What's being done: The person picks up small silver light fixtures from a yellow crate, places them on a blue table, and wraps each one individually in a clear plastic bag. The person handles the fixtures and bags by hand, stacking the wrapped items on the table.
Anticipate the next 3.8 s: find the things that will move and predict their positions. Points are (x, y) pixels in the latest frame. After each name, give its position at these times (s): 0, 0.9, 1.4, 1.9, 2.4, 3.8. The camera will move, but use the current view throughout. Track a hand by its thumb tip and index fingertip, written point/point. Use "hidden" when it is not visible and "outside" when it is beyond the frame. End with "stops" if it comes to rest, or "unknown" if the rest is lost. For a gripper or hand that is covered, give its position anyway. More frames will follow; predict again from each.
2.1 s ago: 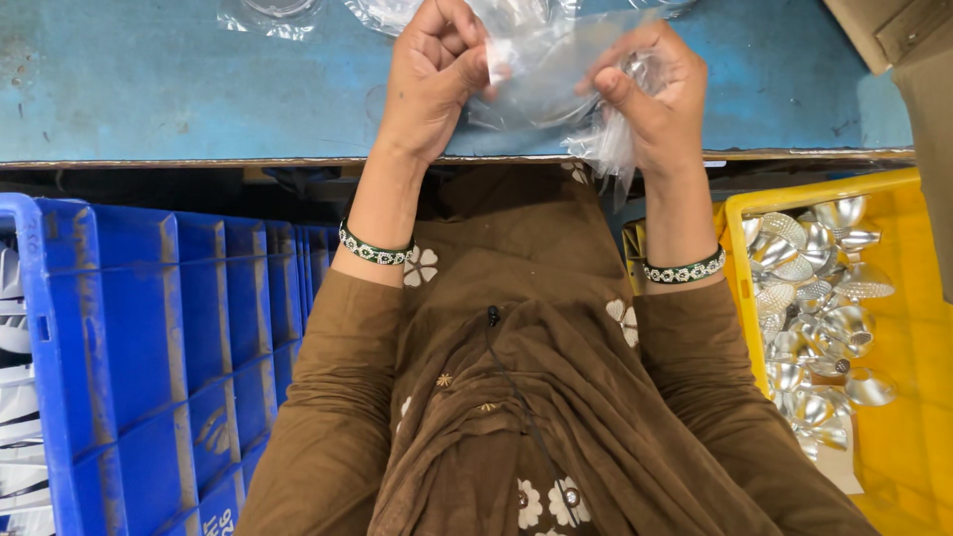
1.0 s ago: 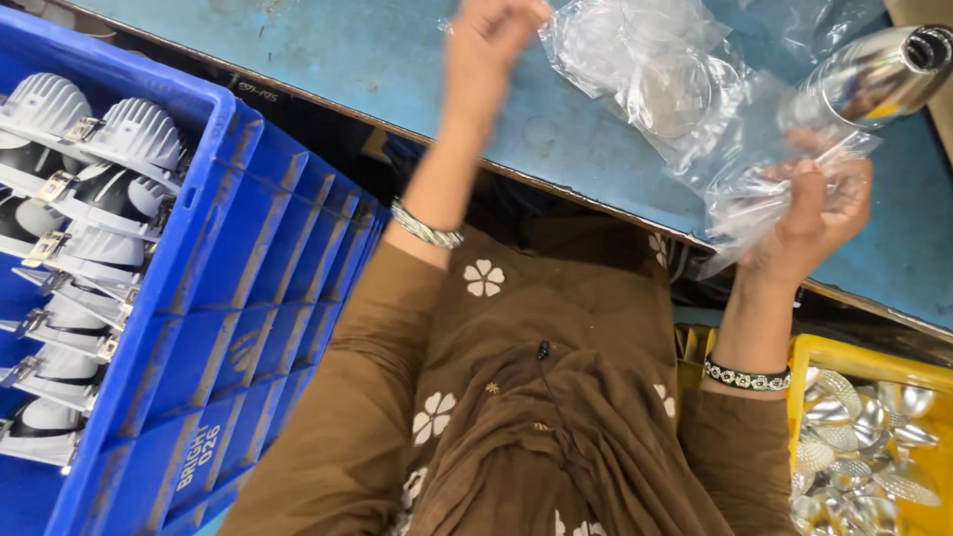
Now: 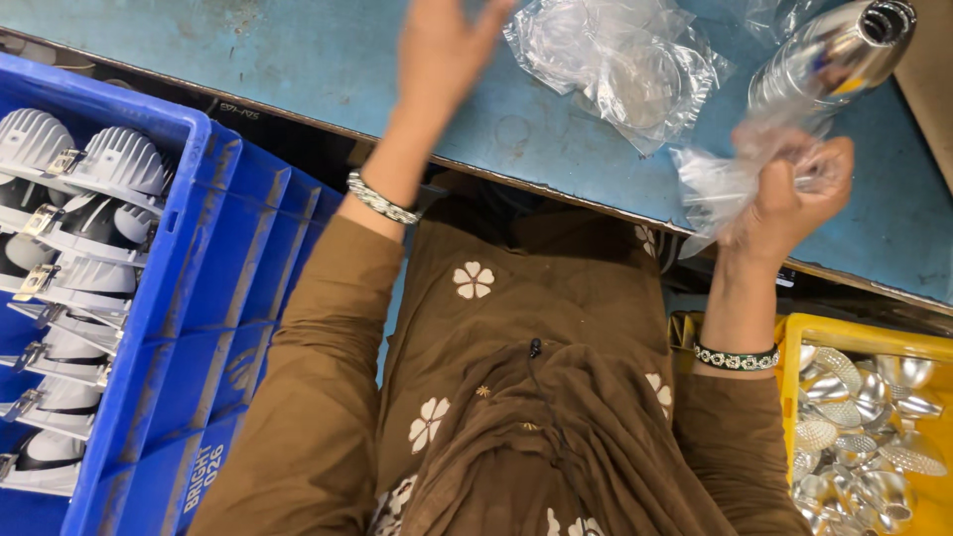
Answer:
bunch of crumpled clear plastic bags: (722, 186) (690, 186) (709, 193) (698, 191) (709, 196) (696, 193)
clear round disc: hidden (638, 78) (668, 128) (661, 144) (684, 137) hidden
small clear plastic bag: hidden (646, 85) (678, 129) (667, 142) (690, 137) hidden
left hand: (509, 1)/outside (608, 49)/(605, 45) (635, 109)/(625, 108) (612, 100)/(623, 97) (631, 127)/(634, 115) (597, 17)/outside
right hand: (782, 160)/(794, 163) (695, 134)/(723, 119) (711, 143)/(711, 139) (712, 148)/(710, 146) (721, 146)/(724, 147) (717, 133)/(728, 142)

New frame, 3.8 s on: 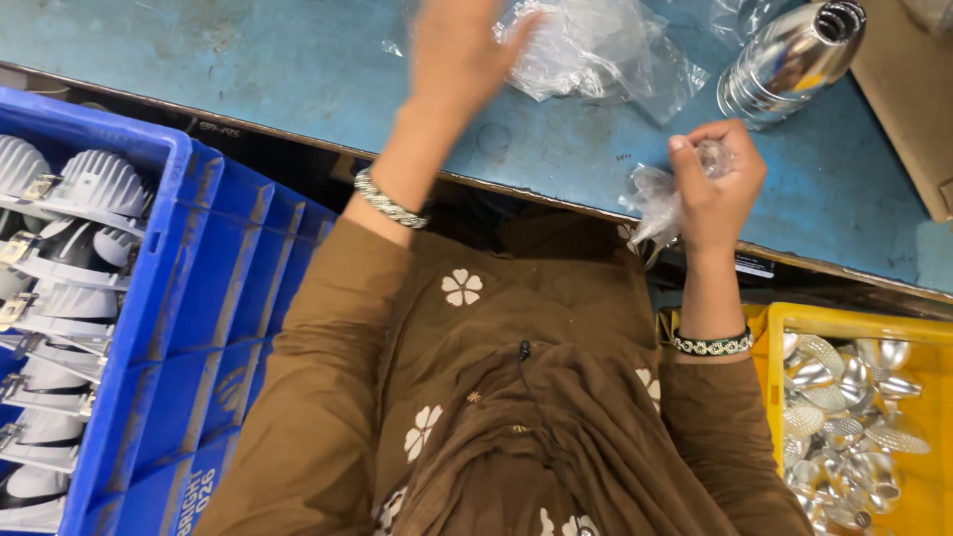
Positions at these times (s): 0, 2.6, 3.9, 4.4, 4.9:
right hand: (678, 139)/(689, 148) (699, 161)/(681, 155) (691, 150)/(674, 148) (667, 143)/(686, 162) (678, 143)/(689, 146)

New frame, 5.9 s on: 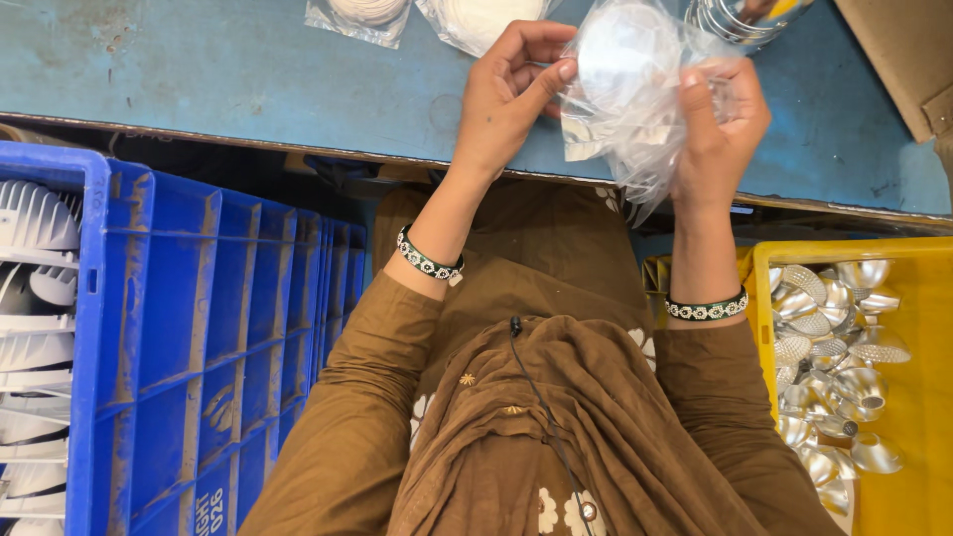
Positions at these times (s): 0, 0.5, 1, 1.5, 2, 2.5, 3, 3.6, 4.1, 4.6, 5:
bunch of crumpled clear plastic bags: (652, 149) (643, 144) (643, 141) (638, 136) (631, 133) (637, 140) (645, 162) (646, 158) (641, 148) (637, 146) (641, 178)
clear round disc: (627, 54) (619, 54) (608, 60) hidden hidden hidden hidden hidden hidden hidden hidden
small clear plastic bag: (631, 71) (630, 69) (625, 74) (610, 53) (604, 59) (625, 75) (606, 99) (647, 100) (628, 89) (597, 98) (611, 133)
clear round disc: hidden hidden hidden (621, 45) (613, 51) (620, 79) (599, 112) (643, 110) (623, 104) (582, 100) (612, 123)
left hand: (568, 67)/(566, 33) (561, 60)/(565, 49) (557, 50)/(558, 48) outside unknown
right hand: (687, 74)/(698, 76) (666, 83)/(689, 78) (668, 81)/(688, 78) (664, 74)/(690, 71) (655, 75)/(677, 73) (675, 82)/(693, 78) (692, 102)/(680, 96) (689, 87)/(674, 96) (699, 85)/(683, 96) (679, 85)/(680, 104) (667, 101)/(663, 79)

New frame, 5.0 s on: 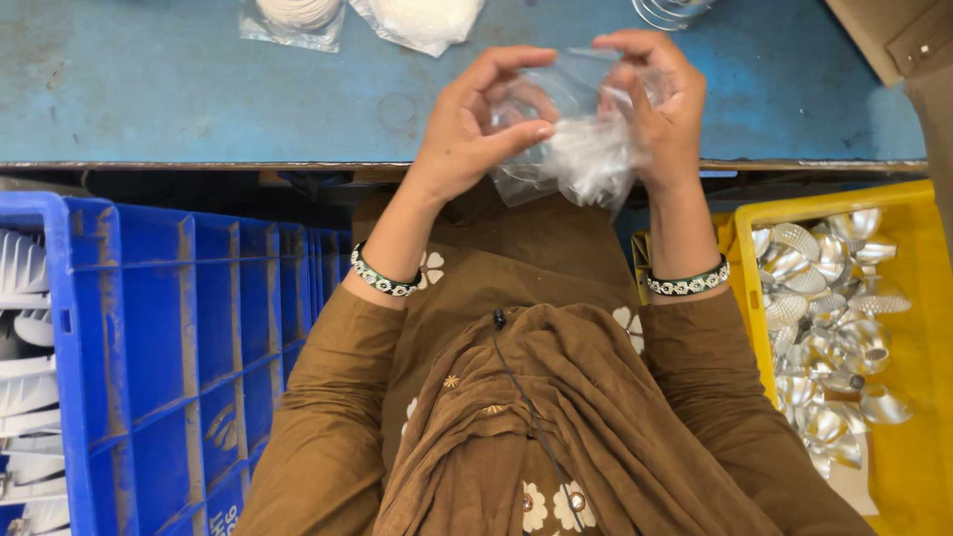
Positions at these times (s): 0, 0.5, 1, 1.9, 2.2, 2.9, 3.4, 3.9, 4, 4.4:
bunch of crumpled clear plastic bags: (596, 155) (588, 150) (589, 147) (592, 121) (586, 118) (594, 147) stops
pile of bagged clear discs: (420, 18) (420, 18) (420, 18) (420, 18) (420, 18) (420, 18) (473, 21) (526, 23) (528, 30) (497, 32)
small clear plastic bag: (558, 112) (555, 81) (562, 74) (591, 46) (604, 78) hidden hidden hidden hidden hidden
clear round disc: (558, 101) (549, 77) (552, 77) (264, 5) outside hidden hidden hidden hidden hidden
clear round disc: hidden hidden hidden hidden hidden hidden hidden hidden (562, 17) (587, 46)
small clear plastic bag: hidden hidden hidden hidden hidden hidden hidden hidden (577, 16) (596, 35)
left hand: (542, 128)/(538, 56) (476, 78)/(491, 42) (502, 91)/(501, 77) outside/(232, 19) outside unknown
right hand: (610, 73)/(605, 50) (603, 81)/(602, 88) (614, 76)/(609, 84) (648, 72)/(673, 66) (638, 66)/(660, 61) (634, 61)/(629, 77) (622, 69)/(631, 82) (606, 65)/(618, 73) (609, 63)/(616, 70) (615, 66)/(616, 71)

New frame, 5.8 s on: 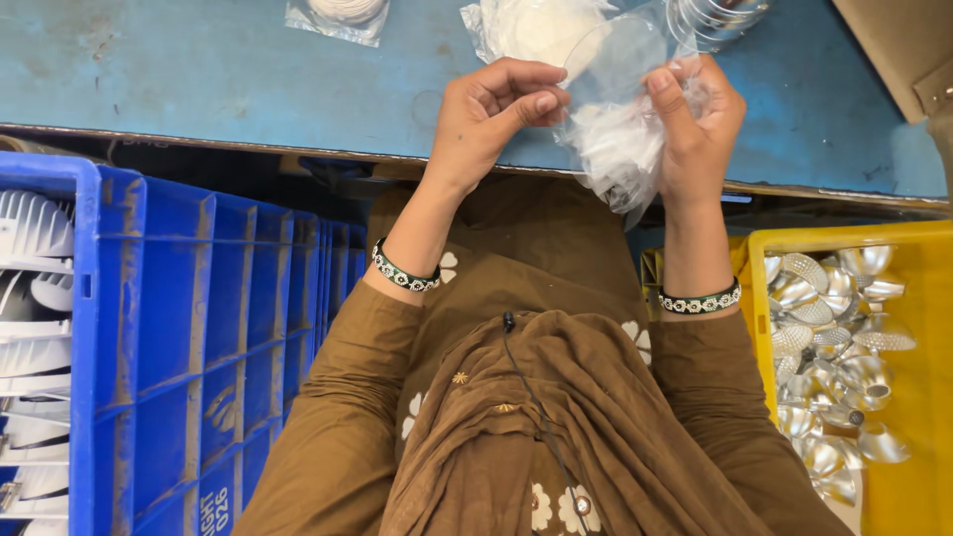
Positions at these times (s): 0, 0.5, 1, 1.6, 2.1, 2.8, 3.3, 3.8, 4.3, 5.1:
bunch of crumpled clear plastic bags: (619, 149) (625, 155) (622, 158) (618, 148) (605, 160) (610, 157) (611, 168) (612, 158) (606, 154) (601, 153)
clear round disc: (614, 63) (614, 72) (612, 78) (612, 60) (590, 45) (591, 93) (596, 110) (590, 95) (576, 94) (549, 51)
small clear plastic bag: (625, 63) (628, 70) (629, 73) (626, 57) (599, 48) (600, 97) (602, 110) (604, 95) (585, 98) (584, 74)
left hand: (548, 95)/(559, 72) (552, 97)/(557, 82) (547, 107)/(551, 94) (542, 90)/(547, 61) (578, 45)/outside (510, 99)/(515, 85) (531, 106)/(533, 102) (530, 115)/(528, 99) (521, 107)/(521, 99) (487, 85)/(488, 84)
right hand: (659, 74)/(660, 80) (661, 84)/(653, 92) (656, 91)/(643, 98) (645, 84)/(647, 89) (614, 113)/(618, 103) (617, 95)/(621, 93) (633, 106)/(631, 87) (629, 91)/(633, 85) (624, 87)/(623, 90) (624, 87)/(633, 92)

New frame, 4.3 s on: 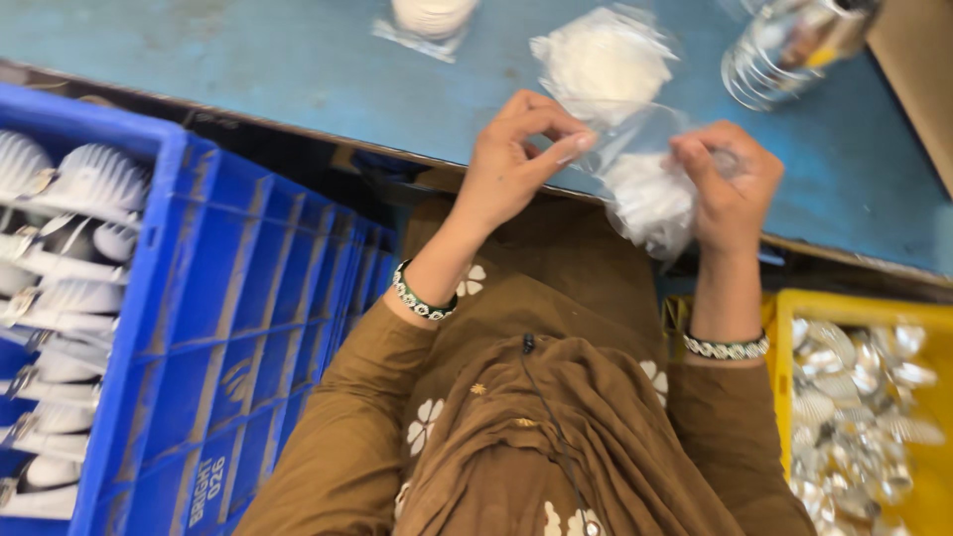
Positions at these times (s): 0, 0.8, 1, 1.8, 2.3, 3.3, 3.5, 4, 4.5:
bunch of crumpled clear plastic bags: (652, 199) (648, 198) (646, 194) (669, 196) (672, 194) (675, 193) (680, 201) (687, 202) (679, 204)
pile of bagged clear discs: (603, 63) (603, 63) (603, 63) (603, 63) (603, 63) (603, 63) (649, 70) (647, 88) (656, 99)
clear round disc: (633, 141) (614, 100) (606, 86) outside outside outside stops
small clear plastic bag: (643, 146) (646, 125) (647, 115) (676, 124) (690, 90) hidden hidden hidden hidden
left hand: (585, 144)/(585, 137) (557, 120)/(557, 119) (547, 106)/(548, 107) (406, 32)/(416, 31) outside (572, 39)/outside (641, 99)/outside (633, 98)/(634, 27) (639, 131)/(655, 24)
right hand: (680, 142)/(677, 144) (680, 142)/(686, 148) (674, 137)/(680, 145) (718, 142)/(725, 152) (721, 152)/(734, 160) (743, 143)/(758, 138) (737, 134)/(747, 135) (734, 137)/(743, 144) (724, 135)/(733, 143)

